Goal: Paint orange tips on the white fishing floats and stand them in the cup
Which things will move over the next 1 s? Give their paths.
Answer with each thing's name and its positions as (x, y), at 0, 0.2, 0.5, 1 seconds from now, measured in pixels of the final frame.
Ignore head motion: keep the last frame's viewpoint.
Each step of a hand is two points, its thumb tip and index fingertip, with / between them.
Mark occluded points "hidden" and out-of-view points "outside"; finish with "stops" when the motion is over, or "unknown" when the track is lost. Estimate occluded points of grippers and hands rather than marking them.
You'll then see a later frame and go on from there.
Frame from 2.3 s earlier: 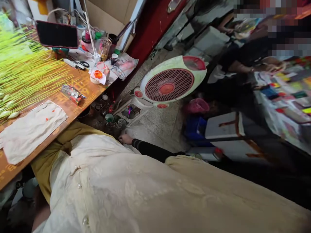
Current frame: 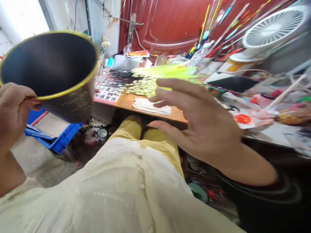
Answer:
black bucket with yellow rim: (56, 76) (37, 101) (44, 113) (78, 104)
left hand: (32, 100)/(34, 95) (30, 102)/(27, 104) (44, 112)/(41, 115) (94, 88)/(94, 88)
right hand: (150, 120)/(147, 96) (150, 122)/(147, 105) (156, 127)/(152, 119) (149, 117)/(145, 114)

